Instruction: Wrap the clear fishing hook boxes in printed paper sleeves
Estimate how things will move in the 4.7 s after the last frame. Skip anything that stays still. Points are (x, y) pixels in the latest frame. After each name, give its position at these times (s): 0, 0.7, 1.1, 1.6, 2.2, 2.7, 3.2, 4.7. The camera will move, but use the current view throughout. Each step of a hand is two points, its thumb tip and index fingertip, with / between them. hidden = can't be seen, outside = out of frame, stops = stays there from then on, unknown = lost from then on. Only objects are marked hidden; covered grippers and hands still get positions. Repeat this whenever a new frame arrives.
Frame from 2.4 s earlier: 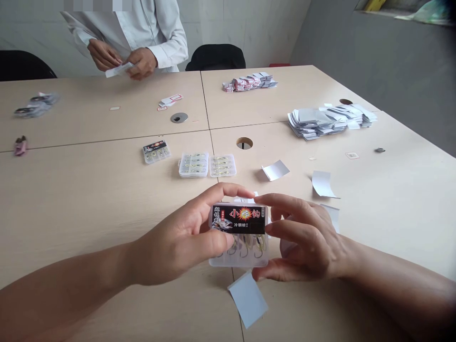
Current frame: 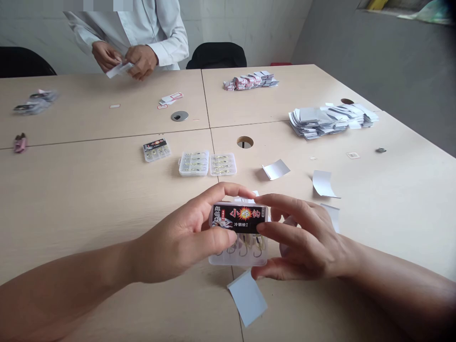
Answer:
left hand: (239, 231)/(258, 202) (239, 231)/(258, 202) (238, 232)/(258, 202) (238, 230)/(257, 202) (239, 227)/(257, 200) (239, 228)/(257, 199) (236, 219)/(254, 197) (238, 252)/(256, 190)
right hand: (256, 279)/(260, 227) (255, 278)/(259, 227) (256, 278)/(258, 227) (256, 278)/(258, 227) (256, 281)/(258, 229) (255, 277)/(257, 227) (253, 273)/(254, 223) (252, 261)/(256, 215)

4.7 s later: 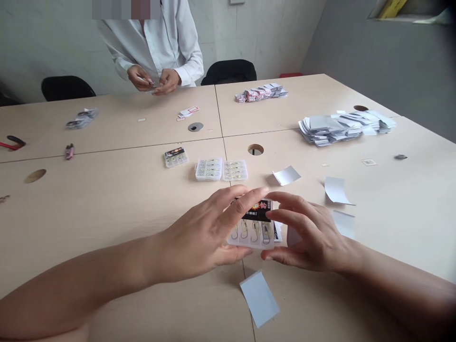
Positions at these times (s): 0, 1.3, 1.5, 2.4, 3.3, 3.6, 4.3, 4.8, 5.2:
clear hook box with black label: (252, 224) (172, 159) (172, 159) (172, 159) (172, 157) (172, 156) (171, 155) stops
white backing paper: (286, 176) (286, 176) (286, 176) (286, 176) (286, 176) (286, 176) (286, 176) (286, 176) (298, 170)
left hand: (250, 250)/(267, 191) (178, 172)/(163, 143) (178, 172)/(163, 143) (175, 172)/(164, 144) (170, 161)/(164, 146) (169, 161)/(163, 146) unknown
right hand: (264, 258)/(267, 216) (262, 255)/(254, 218) (261, 254)/(255, 218) (261, 253)/(254, 219) (260, 253)/(252, 219) (260, 253)/(253, 219) (260, 245)/(253, 216) (286, 175)/(284, 166) (303, 159)/(302, 151)

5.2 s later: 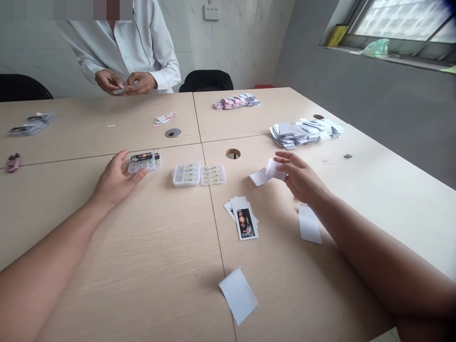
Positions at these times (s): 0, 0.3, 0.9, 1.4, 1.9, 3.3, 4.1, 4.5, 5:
white backing paper: (269, 172) (266, 176) (296, 171) (302, 185) (307, 213) (173, 263) (171, 255) (166, 260) (163, 275)
white backing paper: (300, 188) (300, 188) (300, 188) (300, 188) (308, 228) (182, 281) hidden hidden hidden
white backing paper: (310, 225) (310, 225) (310, 225) (310, 225) (310, 225) (175, 294) hidden hidden hidden
white backing paper: (238, 295) (238, 295) (238, 295) (238, 295) (238, 295) (201, 292) hidden hidden hidden
right hand: (273, 162)/(273, 155) (264, 172)/(266, 165) (291, 167)/(288, 152) (299, 176)/(298, 172) (308, 209)/(302, 201) (214, 230)/(209, 228) (231, 217)/(209, 217) (222, 223)/(214, 229) (213, 231)/(209, 227)

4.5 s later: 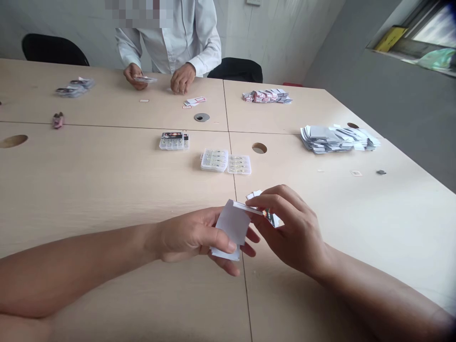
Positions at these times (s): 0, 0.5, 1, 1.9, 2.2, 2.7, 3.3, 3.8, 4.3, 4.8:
white backing paper: (232, 226) (223, 239) (228, 204) (226, 213) (223, 215) (221, 218) (225, 216) (229, 212) (233, 209) (233, 202)
left hand: (242, 254)/(262, 234) (242, 242)/(250, 239) (222, 208)/(226, 212) (219, 228)/(223, 214) (218, 246)/(229, 203) (202, 231)/(230, 198) (213, 221)/(234, 206) (214, 215)/(232, 216) (215, 212)/(224, 219) (229, 197)/(227, 200)
right hand: (255, 210)/(250, 213) (245, 215)/(244, 210) (249, 203)/(247, 207) (241, 213)/(233, 208) (238, 216)/(231, 209) (236, 219)/(232, 212) (238, 215)/(238, 218) (239, 212)/(234, 210) (240, 211)/(238, 214) (248, 204)/(239, 204)

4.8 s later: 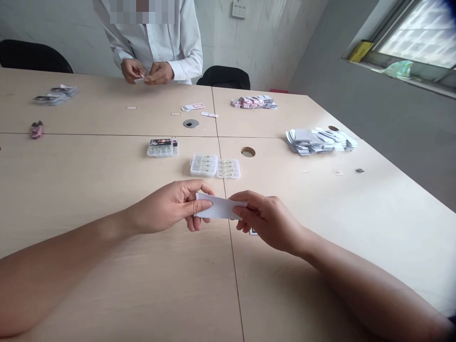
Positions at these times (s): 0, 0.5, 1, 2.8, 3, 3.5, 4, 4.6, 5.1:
white backing paper: (221, 207) (221, 224) (219, 207) (295, 138) (296, 135) hidden hidden hidden hidden
clear fishing hook box: (229, 169) (229, 169) (229, 169) (229, 169) (229, 169) (229, 169) (232, 168) (231, 208) (234, 245)
black printed label sheet: (256, 219) (256, 219) (256, 219) (256, 219) (256, 219) (256, 219) (261, 228) (269, 218) (270, 217)
left hand: (217, 202)/(215, 205) (208, 227)/(218, 216) (210, 201)/(215, 194) (214, 201)/(222, 196) (214, 202)/(222, 197) (219, 202)/(219, 202) (232, 194)/(236, 188) (235, 224)/(236, 200) (206, 179)/(209, 149)
right hand: (237, 208)/(227, 209) (236, 216)/(235, 219) (231, 225)/(229, 211) (294, 139)/(300, 136) (288, 138)/(295, 133) (253, 212)/(246, 194) (256, 221)/(249, 207) (267, 210)/(259, 203) (267, 208)/(258, 202)

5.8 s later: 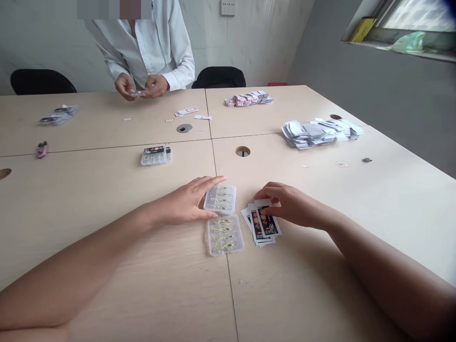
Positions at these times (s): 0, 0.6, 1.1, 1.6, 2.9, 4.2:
stacked clear fishing hook boxes: (220, 199) (226, 211) (223, 207) (223, 209) (219, 216) (212, 218)
black printed label sheet: (267, 219) (268, 218) (265, 215) (269, 216) (259, 203) (244, 205)
left hand: (220, 215)/(225, 179) (220, 229)/(232, 187) (216, 222)/(228, 178) (215, 222)/(227, 179) (219, 199)/(226, 187) (235, 220)/(236, 193)
right hand: (265, 210)/(255, 203) (264, 202)/(262, 203) (263, 197)/(267, 201) (263, 199)/(267, 201) (264, 188)/(266, 188) (261, 197)/(263, 193)

